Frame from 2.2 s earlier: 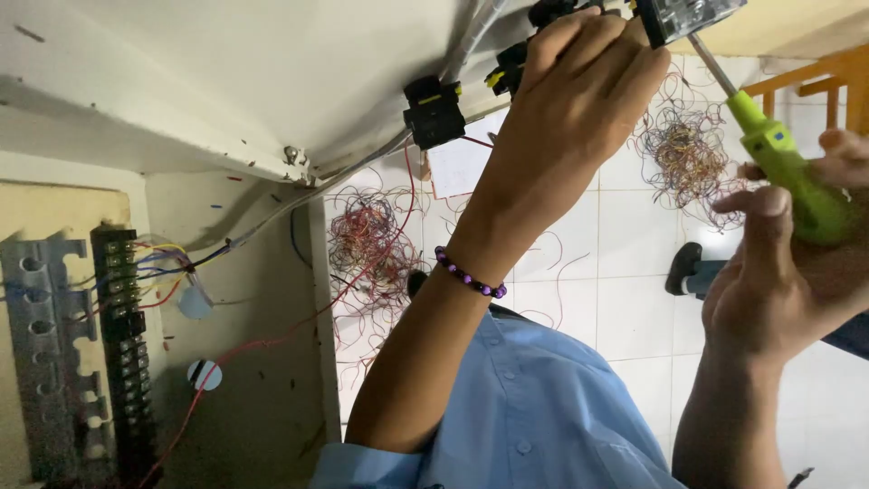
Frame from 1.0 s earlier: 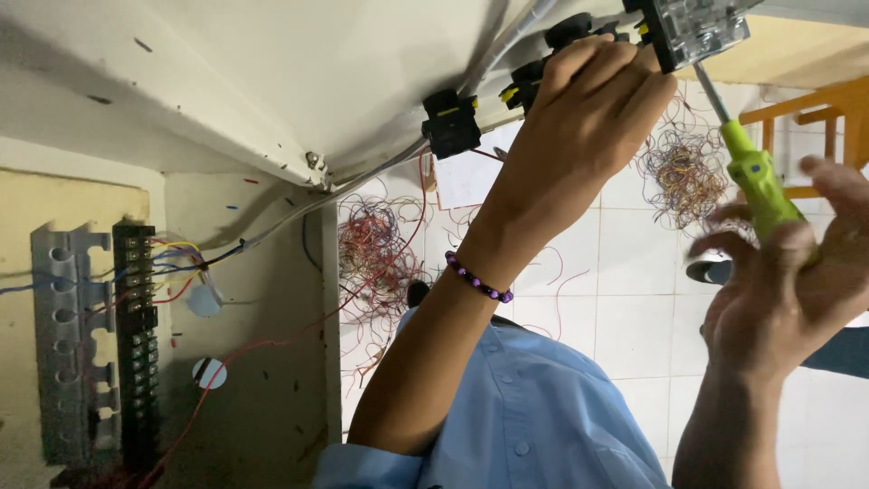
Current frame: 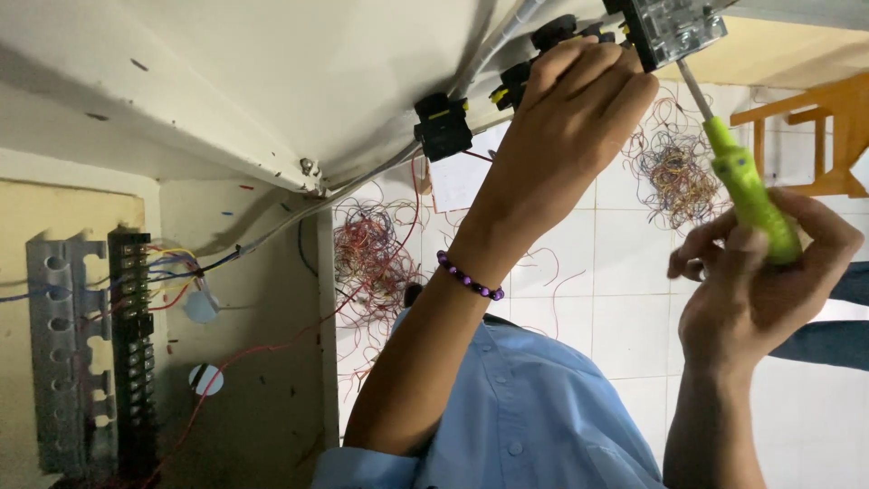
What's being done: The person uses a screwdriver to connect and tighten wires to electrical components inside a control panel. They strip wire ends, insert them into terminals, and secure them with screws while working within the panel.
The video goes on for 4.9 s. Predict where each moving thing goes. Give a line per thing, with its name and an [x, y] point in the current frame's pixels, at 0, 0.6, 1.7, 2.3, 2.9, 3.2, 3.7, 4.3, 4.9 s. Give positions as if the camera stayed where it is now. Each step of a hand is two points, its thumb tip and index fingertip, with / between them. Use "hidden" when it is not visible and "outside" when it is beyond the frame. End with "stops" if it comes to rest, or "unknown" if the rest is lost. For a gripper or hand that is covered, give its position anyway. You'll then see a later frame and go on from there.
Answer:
green-handled screwdriver: [733, 166] [719, 175] [737, 174] [784, 309] [826, 325] [804, 347] [779, 372] [766, 394] [868, 359]
short red wire: [479, 156] [482, 158] [478, 159] [779, 253] [758, 296] [754, 303] [760, 304] [776, 303] [743, 351]
left hand: [623, 81]/[634, 108] [617, 86]/[631, 121] [623, 92]/[621, 127] [755, 268]/[779, 254] [752, 321]/[785, 302] [761, 327]/[783, 312] [766, 333]/[791, 329] [798, 332]/[820, 334] [836, 364]/[824, 343]
right hand: [754, 221]/[774, 206] [736, 211]/[763, 211] [761, 219]/[799, 213] [752, 296]/[737, 255] [759, 299]/[756, 294] [746, 306]/[754, 309] [743, 306]/[776, 315] [722, 329]/[781, 309] [831, 350]/[807, 304]

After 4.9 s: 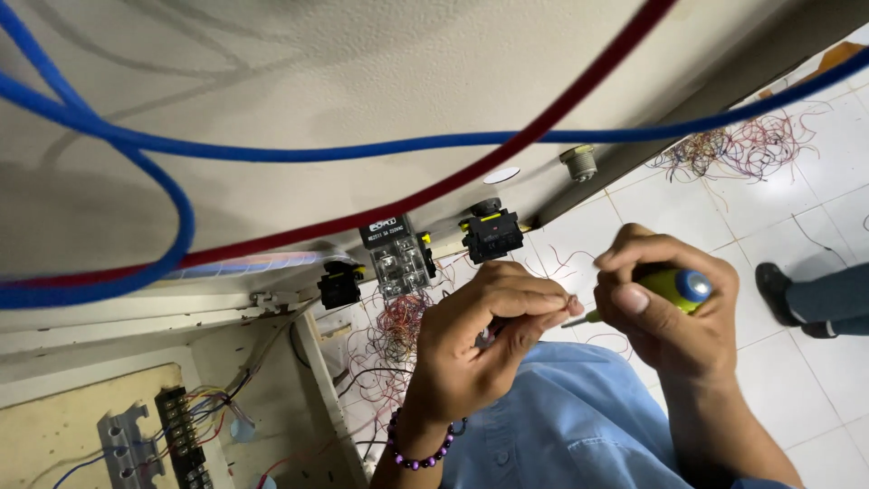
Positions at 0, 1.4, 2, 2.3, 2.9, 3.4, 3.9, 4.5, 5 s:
green-handled screwdriver: [659, 289] [662, 339] [669, 332] [659, 325] [637, 301] [658, 294] [661, 348] [643, 328] [647, 332]
short red wire: [489, 336] [530, 336] [520, 354] [537, 337] [531, 320] [545, 312] [502, 354] [580, 335] [579, 337]
left hand: [548, 320]/[558, 303] [577, 340]/[573, 336] [584, 356]/[587, 351] [577, 345]/[578, 341] [575, 341]/[570, 314] [552, 319]/[554, 313] [569, 348]/[566, 343] [577, 335]/[573, 322] [569, 331]/[570, 334]
right hand: [621, 295]/[603, 263] [592, 333]/[597, 330] [619, 357]/[609, 340] [600, 337]/[599, 333] [584, 307]/[592, 313] [601, 298]/[604, 305] [594, 347]/[591, 339] [587, 328]/[586, 331] [593, 336]/[582, 331]

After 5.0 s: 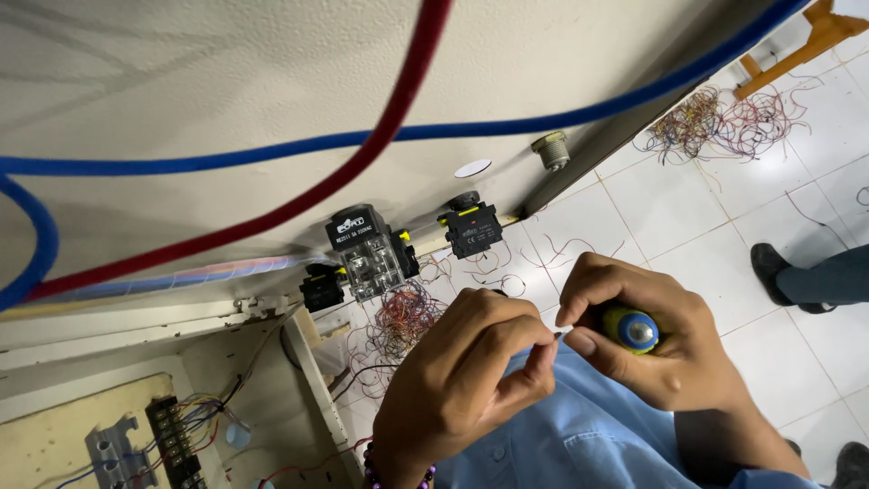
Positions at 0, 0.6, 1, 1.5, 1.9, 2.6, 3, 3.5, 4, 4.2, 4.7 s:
green-handled screwdriver: [626, 327] [621, 338] [540, 277] [535, 200] [537, 192] [535, 206] [538, 209] [535, 213] [539, 218] stops
short red wire: [557, 336] [517, 348] [475, 282] [433, 217] hidden hidden hidden hidden hidden hidden hidden
left hand: [545, 331]/[545, 334] [538, 349]/[538, 338] [468, 269]/[469, 253] [435, 227]/[420, 214] [425, 221]/[406, 238] [425, 215]/[421, 210] [436, 217]/[427, 217] [435, 217]/[429, 214] [452, 220]/[429, 204] [440, 229]/[429, 224] [443, 222]/[434, 226]
right hand: [572, 334]/[562, 328] [565, 334]/[569, 335] [486, 273]/[509, 216] [478, 204]/[483, 168] [485, 193]/[493, 158] [481, 201]/[490, 169] [485, 205]/[498, 181] [483, 207]/[494, 186] [485, 212]/[495, 189] [487, 217]/[497, 194] [484, 222]/[494, 194]

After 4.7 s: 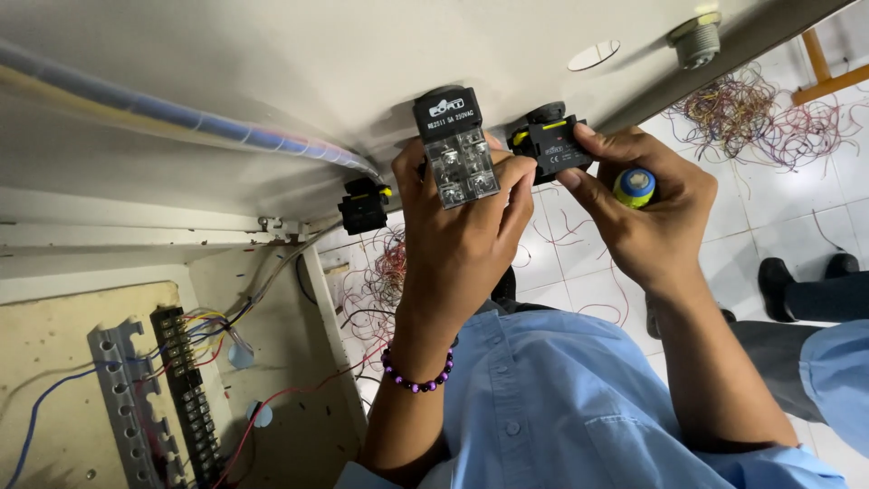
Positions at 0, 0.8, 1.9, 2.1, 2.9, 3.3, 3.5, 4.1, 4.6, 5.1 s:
green-handled screwdriver: [633, 189] [638, 180] [632, 226] [626, 211] [610, 199] [602, 192] [592, 180] [582, 195] stops
short red wire: hidden hidden [502, 200] [502, 197] [500, 186] [496, 186] [490, 177] [481, 191] [487, 191] [491, 191]
left hand: [531, 165]/[525, 167] [504, 158]/[541, 130] [540, 111]/[544, 114] [537, 100]/[542, 103] [548, 83]/[527, 120] [540, 73]/[519, 115] [531, 64]/[521, 91] [523, 81]/[521, 87] [524, 79]/[519, 100] [527, 78]/[520, 105]
right hand: [563, 175]/[585, 145] [567, 161]/[583, 110] [642, 262]/[724, 277] [641, 245]/[710, 265] [626, 244]/[667, 223] [618, 238]/[646, 226] [620, 246]/[640, 237] [610, 265]/[632, 231] [609, 259]/[648, 249] [592, 262]/[641, 243]

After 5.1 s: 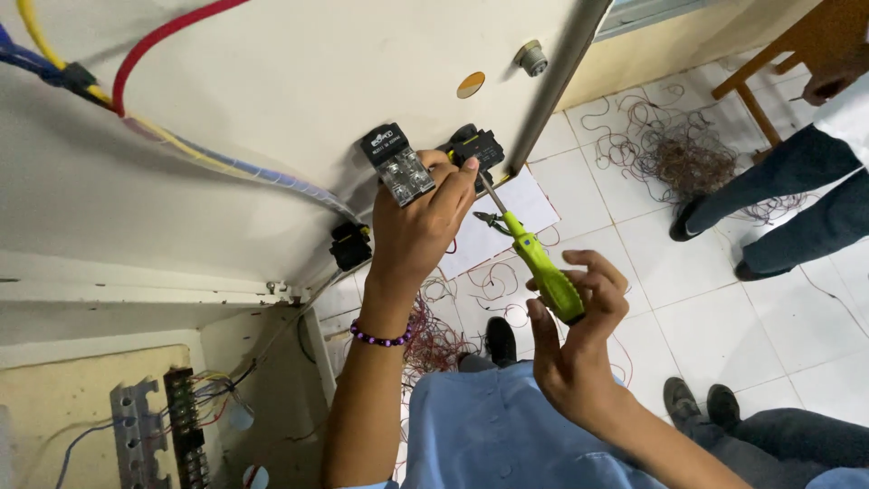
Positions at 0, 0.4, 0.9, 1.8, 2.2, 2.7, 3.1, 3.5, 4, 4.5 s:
right hand: [540, 301]/[572, 282] [548, 300]/[564, 290] [537, 302]/[561, 282] [526, 275]/[540, 255] [541, 239]/[515, 281] [538, 232]/[514, 265] [538, 235]/[516, 269] [521, 253]/[518, 256] [512, 256]/[512, 263] [518, 256]/[535, 232]

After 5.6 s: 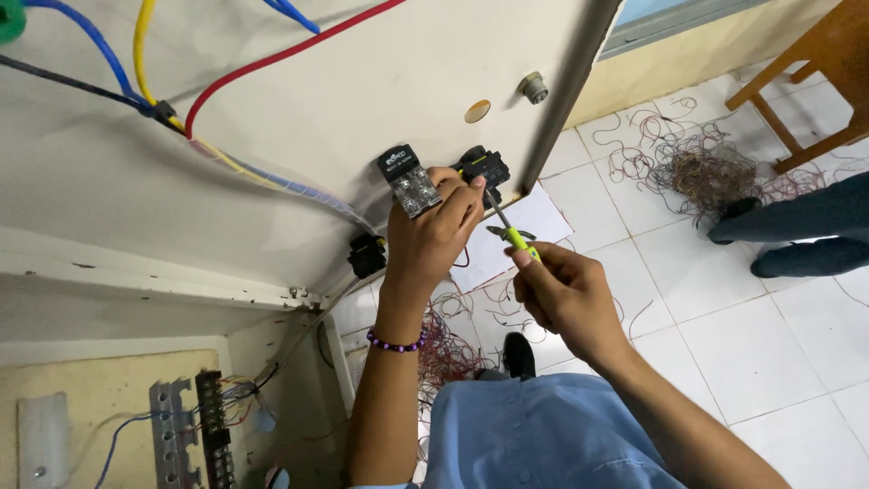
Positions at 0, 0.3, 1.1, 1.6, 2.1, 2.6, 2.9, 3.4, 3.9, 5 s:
green-handled screwdriver: [525, 250] [523, 256] [518, 249] [517, 251] [515, 250] [521, 259] [522, 263] [526, 263] [610, 167] [574, 115]
short red wire: [467, 259] [469, 259] [467, 260] [468, 260] [468, 261] [471, 261] [469, 261] [470, 262] hidden [447, 231]
cream metal control panel door: [316, 117] [316, 117] [316, 117] [316, 117] [316, 117] [316, 117] [316, 117] [316, 117] [316, 117] [442, 149]
left hand: [485, 180]/[477, 204] [482, 180]/[474, 204] [483, 179]/[473, 209] [484, 183]/[477, 202] [483, 183]/[476, 207] [482, 184]/[475, 208] [485, 182]/[477, 206] [485, 184]/[475, 210] [471, 192]/[470, 173] [516, 316]/[512, 302]
right hand: [518, 250]/[505, 258] [531, 242]/[503, 258] [514, 251]/[509, 258] [501, 253]/[499, 274] [509, 252]/[495, 265] [525, 233]/[494, 261] [521, 231]/[494, 263] [525, 232]/[496, 261] [566, 163]/[582, 134] [539, 123]/[562, 126]

